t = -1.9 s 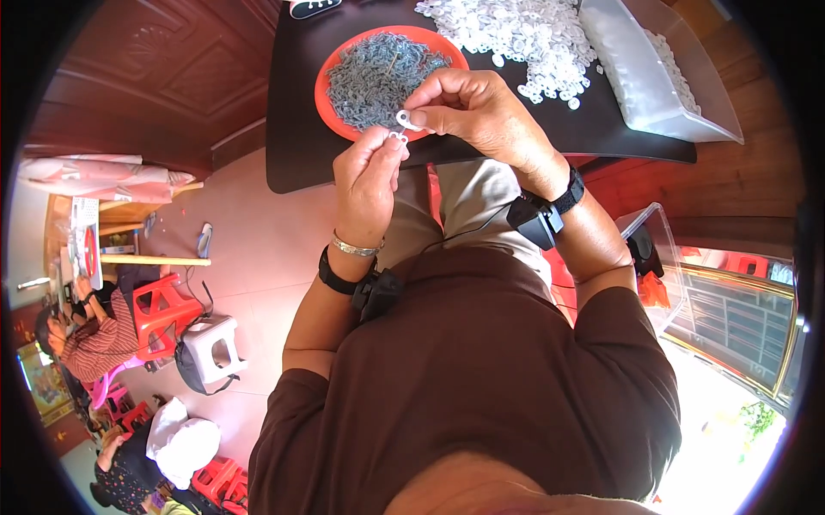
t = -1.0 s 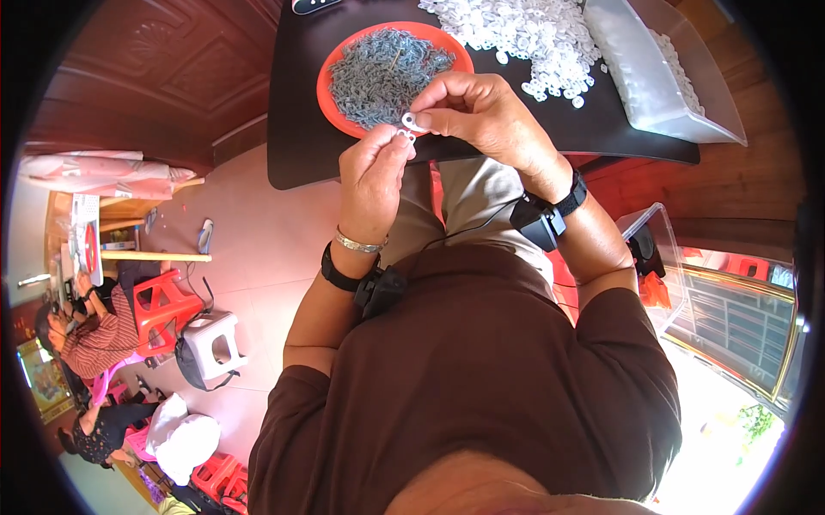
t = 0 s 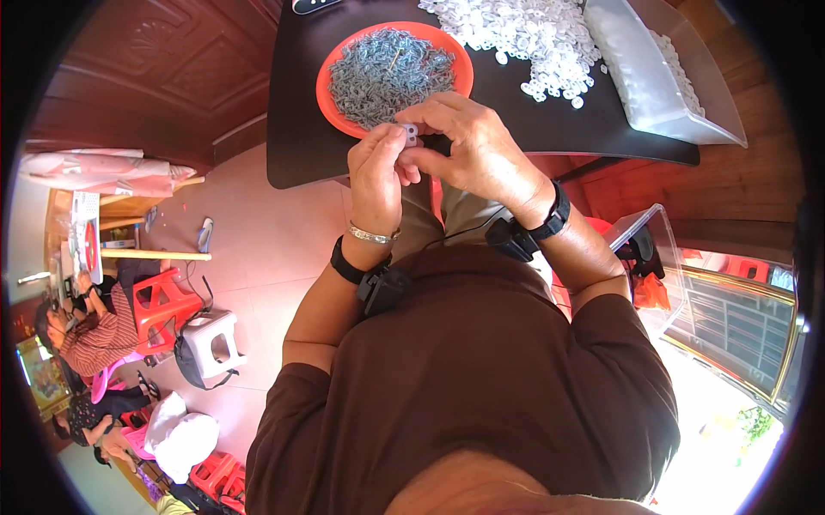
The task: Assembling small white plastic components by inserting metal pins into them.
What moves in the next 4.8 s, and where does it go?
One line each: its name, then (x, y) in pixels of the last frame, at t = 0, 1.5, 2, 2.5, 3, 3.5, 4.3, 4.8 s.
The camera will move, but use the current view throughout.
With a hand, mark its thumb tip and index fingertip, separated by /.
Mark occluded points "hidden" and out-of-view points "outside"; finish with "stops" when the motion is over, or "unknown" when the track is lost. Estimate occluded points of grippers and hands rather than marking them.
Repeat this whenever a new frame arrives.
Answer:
white plastic piece: hidden hidden (526, 71) (411, 148) (376, 147) (373, 148) (377, 138) (377, 132)
left hand: (394, 129)/(416, 136) (371, 138)/(395, 148) (382, 141)/(404, 149) (419, 155)/(429, 166) (371, 151)/(385, 169) (371, 152)/(379, 168) (375, 141)/(383, 159) (376, 136)/(384, 156)
right hand: (416, 150)/(410, 126) (552, 85)/(553, 80) (530, 83)/(536, 80) (420, 146)/(427, 143) (403, 110)/(398, 102) (400, 96)/(400, 90) (403, 71)/(412, 73) (388, 102)/(395, 110)

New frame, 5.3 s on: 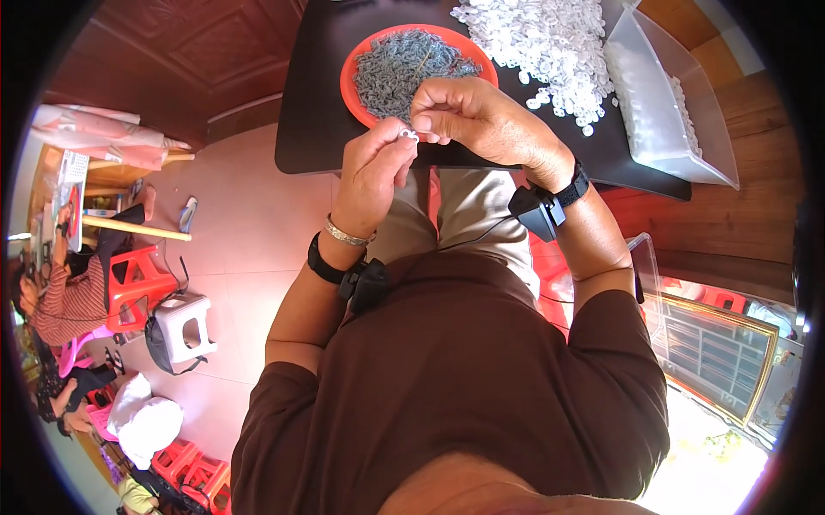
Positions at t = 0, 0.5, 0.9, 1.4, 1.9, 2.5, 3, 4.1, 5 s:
white plastic piece: (409, 135) (414, 142) (409, 141) (413, 146) (416, 146) (434, 137) (436, 140) stops
white plastic piece: hidden hidden hidden hidden hidden (476, 111) (452, 129) (443, 137) (440, 137)
small metal pin: (416, 131) (411, 132) (415, 133) hidden hidden (439, 129) hidden hidden hidden
left hand: (409, 138)/(407, 159) (415, 143)/(419, 161) (408, 143)/(410, 163) (410, 149)/(411, 169) (414, 149)/(414, 169) (433, 141)/(431, 162) (434, 143)/(435, 163) (437, 146)/(439, 165) (428, 134)/(446, 145)
right hand: (418, 124)/(422, 128) (415, 132)/(429, 132) (510, 66)/(514, 63) (514, 75)/(525, 70) (523, 71)/(522, 72) (488, 110)/(471, 96) (466, 126)/(449, 115) (452, 139)/(439, 134) (446, 158)/(437, 127)

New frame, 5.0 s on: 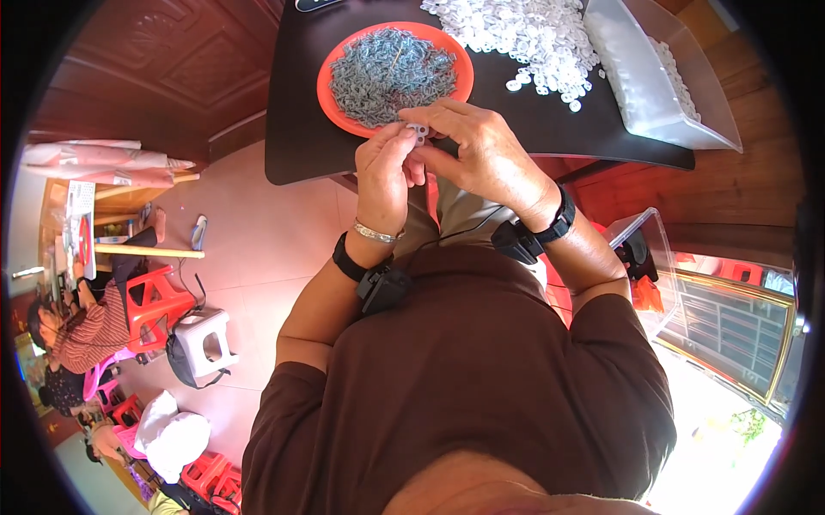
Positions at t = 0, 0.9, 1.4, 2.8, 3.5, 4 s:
white plastic piece: hidden hidden hidden (413, 145) (390, 146) (389, 140)
left hand: (406, 129)/(427, 138) (388, 136)/(414, 148) (385, 131)/(412, 142) (410, 150)/(424, 162) (383, 146)/(395, 165) (381, 139)/(396, 158)
right hand: (425, 151)/(412, 122) (412, 157)/(396, 130) (664, 7)/outside (426, 146)/(418, 138) (416, 73)/(418, 72) (416, 67)/(421, 66)

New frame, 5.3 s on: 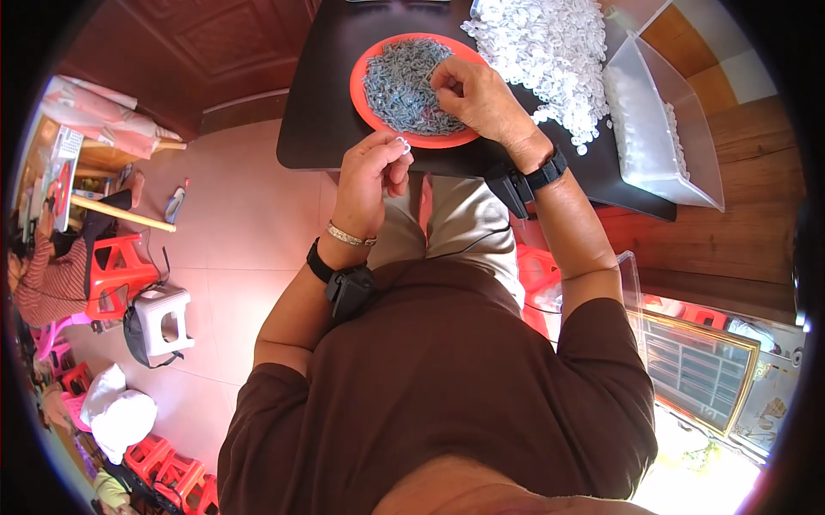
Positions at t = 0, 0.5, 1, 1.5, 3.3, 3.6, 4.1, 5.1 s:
white plastic piece: (404, 144) (397, 144) (402, 136) (426, 136) (421, 143) (423, 145) (411, 137) (395, 130)
small metal pin: hidden hidden (430, 85) (433, 129) (428, 139) (444, 119) hidden hidden
left hand: (396, 144)/(405, 159) (391, 143)/(400, 158) (396, 136)/(407, 151) (423, 135)/(432, 152) (424, 148)/(422, 161) (419, 144)/(424, 161) (408, 137)/(414, 156) (391, 131)/(398, 150)
right hand: (444, 92)/(442, 86) (422, 111)/(426, 104) (441, 88)/(442, 94) (441, 121)/(433, 130) (441, 136)/(443, 139) (461, 126)/(457, 120) (534, 111)/(533, 103) (436, 97)/(440, 95)

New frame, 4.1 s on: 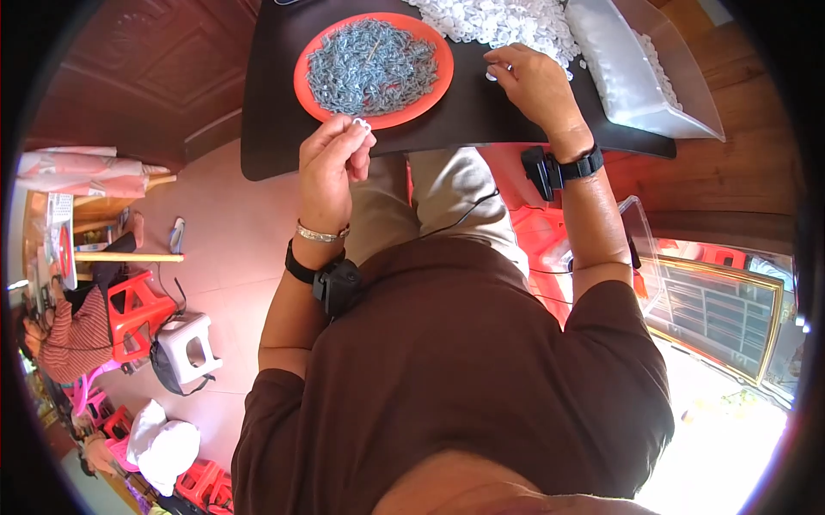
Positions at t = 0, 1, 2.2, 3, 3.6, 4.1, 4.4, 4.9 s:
white plastic piece: (362, 125) (346, 122) (356, 96) (358, 106) (363, 109) (361, 117) (349, 116) (347, 118)
small metal pin: hidden hidden (359, 86) (359, 97) (359, 103) (354, 109) hidden hidden
left hand: (358, 126)/(370, 144) (341, 124)/(354, 140) (353, 99)/(364, 113) (355, 110)/(364, 124) (362, 113)/(367, 129) (357, 117)/(366, 132) (346, 118)/(355, 133) (343, 120)/(353, 135)
right hand: (495, 68)/(493, 60) (386, 78)/(389, 75) (364, 76)/(364, 91) (364, 89)/(368, 99) (363, 99)/(371, 102) (363, 102)/(376, 106) (450, 18)/(452, 17) (471, 28)/(464, 23)

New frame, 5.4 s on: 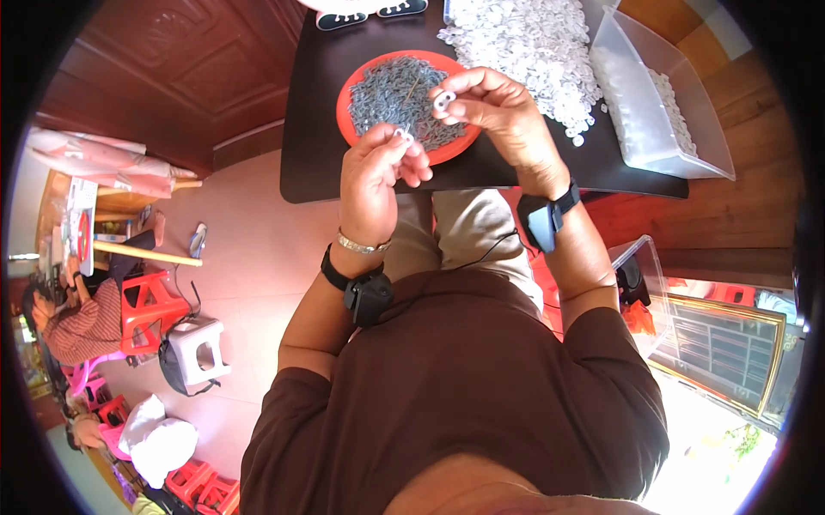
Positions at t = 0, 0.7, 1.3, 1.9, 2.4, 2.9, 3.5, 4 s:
white plastic piece: (404, 135) (394, 144) (398, 149) (403, 153) (404, 155) (404, 155) (408, 162) hidden
white plastic piece: (443, 100) (410, 132) (408, 136) (412, 140) (405, 146) (406, 151) (409, 159) hidden
left hand: (396, 138)/(411, 153) (387, 146)/(404, 157) (395, 152)/(405, 164) (401, 157)/(409, 168) (402, 156)/(413, 166) (392, 150)/(412, 158) (388, 153)/(412, 164) (390, 159)/(415, 167)
right hand: (453, 104)/(446, 89) (422, 129)/(415, 124) (421, 129)/(413, 126) (424, 138)/(416, 134) (417, 149)/(411, 143) (412, 170)/(409, 147) (409, 174)/(403, 151) (405, 177)/(404, 160)

